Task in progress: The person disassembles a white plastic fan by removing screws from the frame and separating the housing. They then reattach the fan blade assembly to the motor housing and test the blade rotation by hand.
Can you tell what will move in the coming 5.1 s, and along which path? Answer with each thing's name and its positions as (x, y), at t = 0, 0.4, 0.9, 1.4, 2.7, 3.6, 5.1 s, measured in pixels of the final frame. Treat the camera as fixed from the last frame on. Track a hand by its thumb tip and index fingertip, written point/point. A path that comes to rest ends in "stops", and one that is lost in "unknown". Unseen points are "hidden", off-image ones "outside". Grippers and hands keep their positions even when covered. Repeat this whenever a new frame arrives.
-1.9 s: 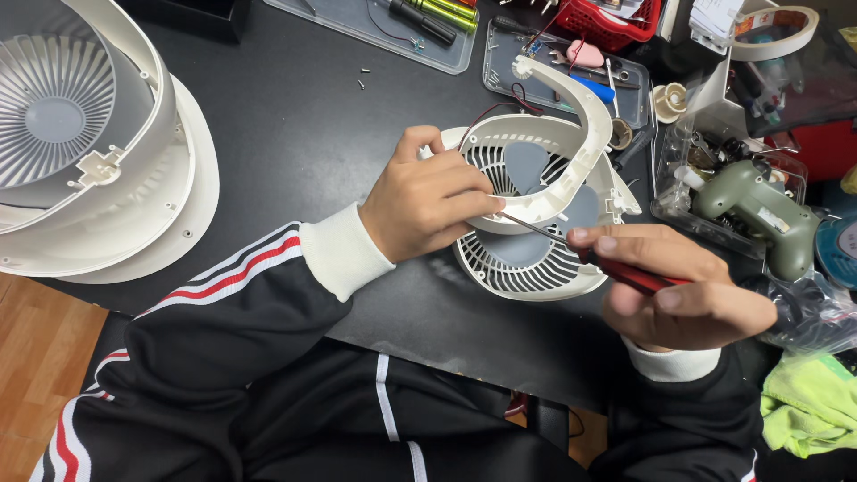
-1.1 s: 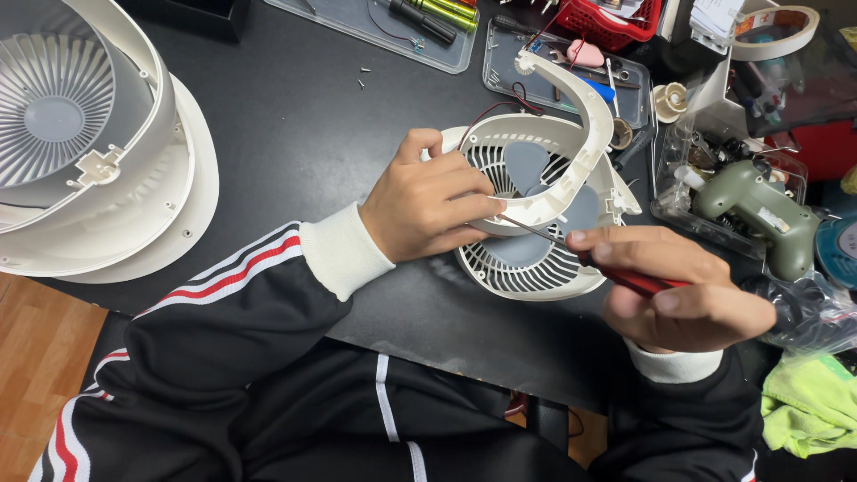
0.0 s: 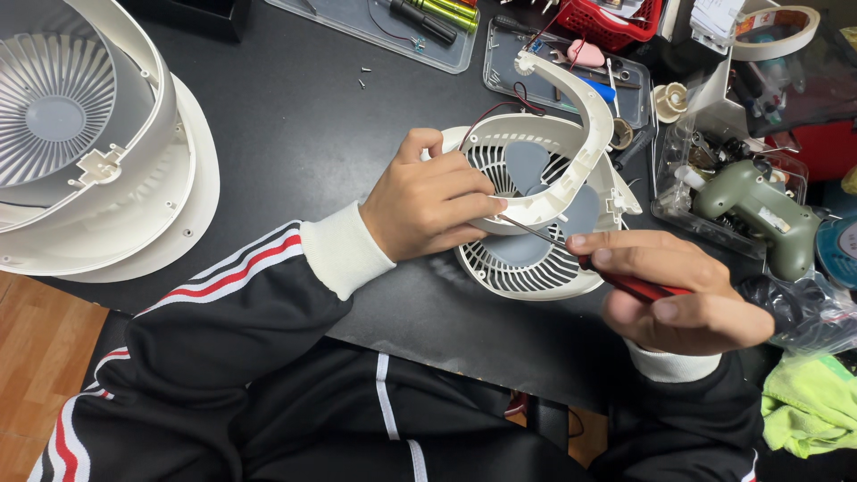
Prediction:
right hand: (613, 302)/(684, 307) (610, 298)/(681, 307) (603, 299)/(676, 298) (614, 289)/(698, 286) (607, 291)/(684, 295) (608, 290)/(679, 294) (611, 296)/(684, 303)

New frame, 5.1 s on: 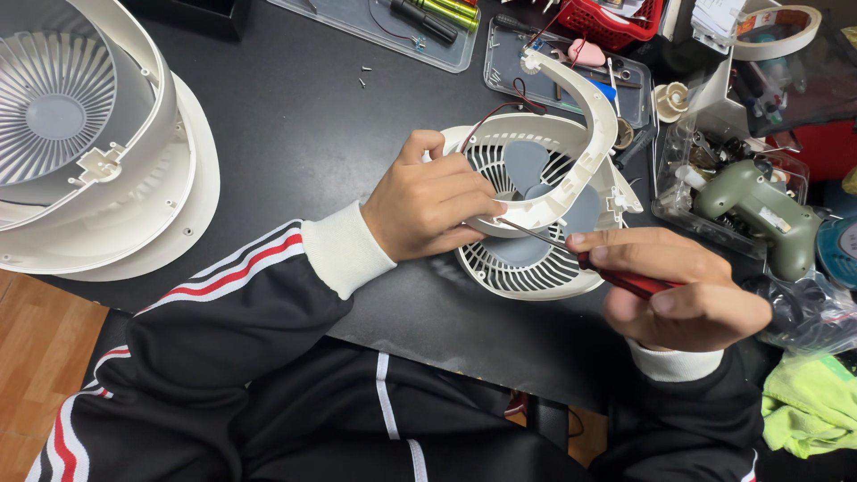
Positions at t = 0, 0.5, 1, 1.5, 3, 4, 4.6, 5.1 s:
curved white plastic fan bracket: (597, 147) (598, 143) (593, 141) (594, 139) (591, 139) (597, 149) (601, 151) (614, 119)
red and black screwdriver: (596, 265) (596, 255) (603, 235) (602, 238) (602, 239) (646, 251) (627, 266) (599, 242)
left hand: (497, 210)/(495, 209) (501, 210)/(499, 211) (500, 186)/(496, 211) (497, 183)/(492, 213) (499, 186)/(497, 209) (477, 187)/(500, 210) (490, 208)/(498, 206) (499, 212)/(511, 196)
right hand: (614, 295)/(686, 302) (617, 277)/(669, 286) (632, 251)/(703, 244) (629, 257)/(697, 247) (638, 259)/(698, 251) (689, 278)/(775, 277) (652, 311)/(722, 312) (663, 220)/(648, 231)

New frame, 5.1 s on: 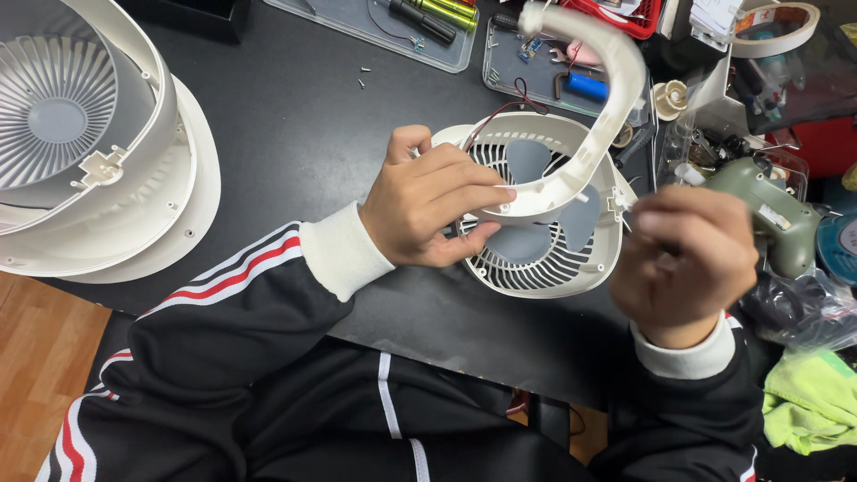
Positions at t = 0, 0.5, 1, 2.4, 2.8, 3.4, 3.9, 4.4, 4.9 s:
curved white plastic fan bracket: (613, 118) (549, 81) (562, 91) (422, 334) (425, 331) (421, 323) (422, 336) (519, 89) (617, 91)
red and black screwdriver: (599, 240) (579, 224) (565, 232) (626, 248) (623, 248) (622, 261) (615, 265) (641, 175) (640, 129)
left hand: (499, 212)/(511, 195) (483, 183)/(492, 158) (512, 217)/(520, 179) (499, 205)/(490, 225) (503, 209)/(490, 231) (507, 220)/(487, 242) (505, 220)/(496, 239) (509, 244)/(516, 245) (520, 257)/(536, 220)
right hand: (662, 218)/(647, 230) (524, 220)/(570, 155) (517, 218)/(546, 203) (656, 269)/(730, 271) (646, 272)/(726, 273) (612, 306)/(731, 261) (619, 298)/(703, 286) (683, 159)/(728, 109) (643, 139)/(653, 93)

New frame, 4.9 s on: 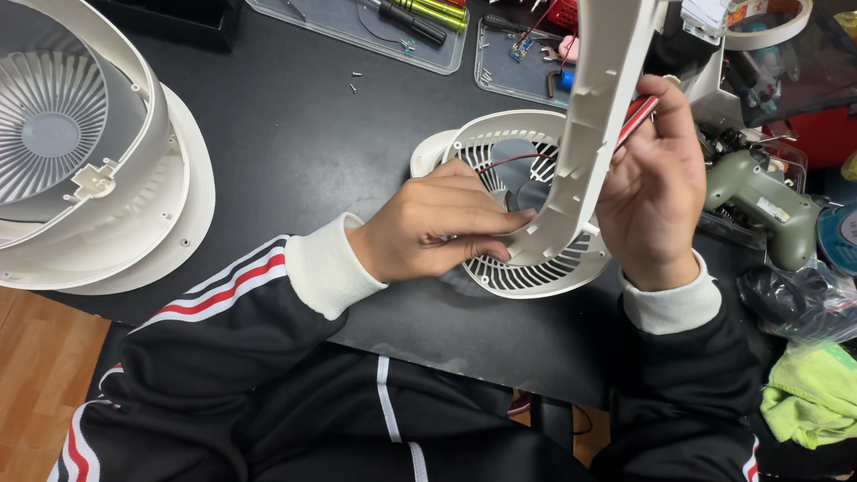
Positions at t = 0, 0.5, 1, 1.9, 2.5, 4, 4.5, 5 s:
curved white plastic fan bracket: (603, 87) (606, 91) (577, 69) (469, 61) (391, 109) (390, 149) (425, 85) (443, 78)
red and black screwdriver: (631, 125) (635, 118) (594, 151) (579, 175) (594, 284) (604, 347) (617, 184) (607, 171)
left hand: (513, 257)/(526, 218) (509, 229)/(524, 205) (480, 204)/(492, 181) (440, 177)/(433, 162) (425, 247)/(432, 215) (430, 288)/(455, 241) (451, 193)/(442, 173) (468, 189)/(446, 167)
right hand: (634, 134)/(642, 88) (628, 127)/(643, 92) (619, 146)/(632, 102) (612, 184)/(661, 143) (636, 349)/(685, 328) (645, 440)/(721, 364) (664, 178)/(709, 141) (671, 151)/(706, 120)

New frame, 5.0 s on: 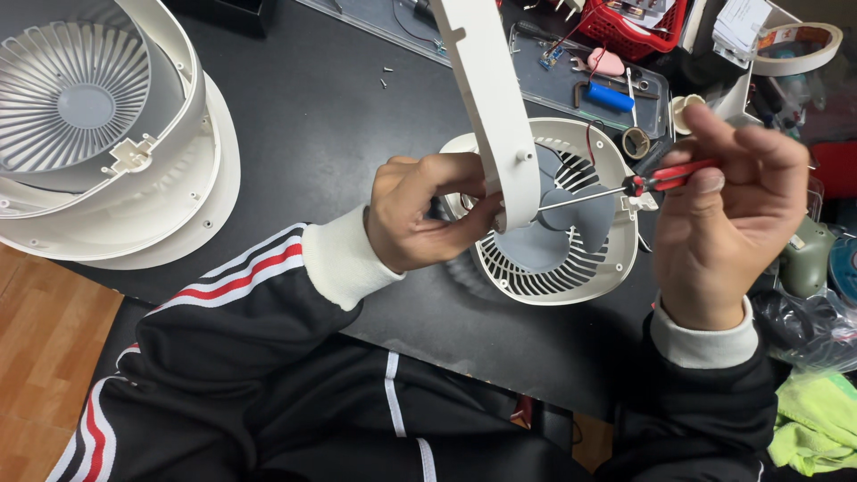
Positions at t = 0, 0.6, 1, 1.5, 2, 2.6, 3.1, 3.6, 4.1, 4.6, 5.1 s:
curved white plastic fan bracket: (489, 80) (504, 81) (504, 83) (507, 82) (504, 82) (482, 75) (424, 64) (363, 74) (342, 96) (416, 44) (402, 77)
red and black screwdriver: (639, 185) (648, 184) (647, 185) (649, 203) (649, 199) (647, 180) (713, 239) hidden hidden hidden hidden
left hand: (501, 193)/(483, 169) (506, 205)/(489, 185) (503, 201)/(489, 182) (507, 206)/(492, 183) (505, 206)/(489, 183) (500, 202)/(482, 175) (508, 205)/(479, 159) (509, 223)/(495, 216) (502, 223)/(499, 212) (503, 219)/(495, 200) (391, 214)/(394, 198)
right hand: (707, 170)/(744, 142) (704, 183)/(768, 151) (708, 183)/(766, 163) (735, 194)/(740, 178) (723, 186)/(747, 126) (700, 171)/(728, 134) (789, 292)/(816, 299) (520, 241)/(567, 241) (520, 232)/(560, 251) (517, 236)/(547, 236) (572, 252)/(580, 245)

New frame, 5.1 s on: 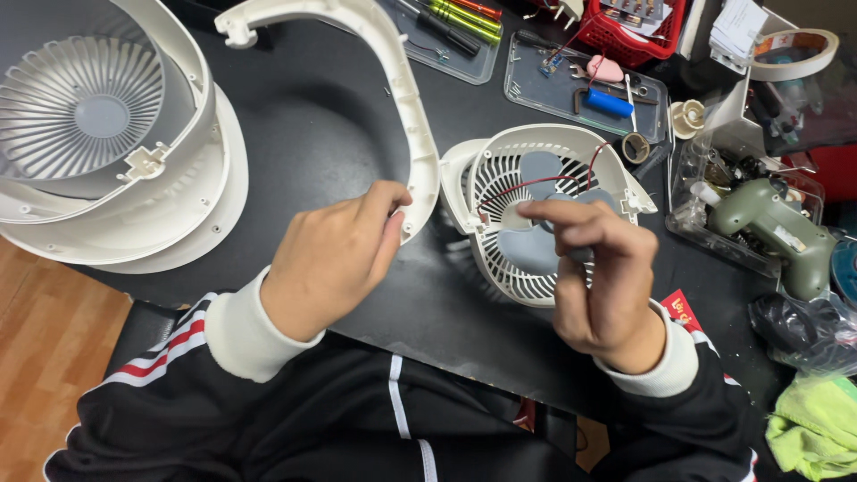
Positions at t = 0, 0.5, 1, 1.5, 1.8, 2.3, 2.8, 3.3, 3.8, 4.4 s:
curved white plastic fan bracket: (404, 87) (360, 109) (353, 115) (360, 122) (358, 121) (359, 121) stops
red and black screwdriver: hidden (406, 359) (399, 281) (402, 257) stops
left hand: (394, 219)/(397, 203) (352, 231)/(367, 221) (368, 264)/(363, 230) (369, 268)/(369, 248) (368, 270)/(369, 247) (367, 268)/(371, 239) stops
right hand: (571, 255)/(578, 248) (428, 369)/(415, 349) (434, 299)/(404, 276) (429, 276)/(405, 250) (435, 277)/(403, 248) (440, 281)/(405, 250) (434, 280)/(396, 251) (434, 284)/(393, 251) (446, 285)/(405, 254) (442, 288)/(399, 252)

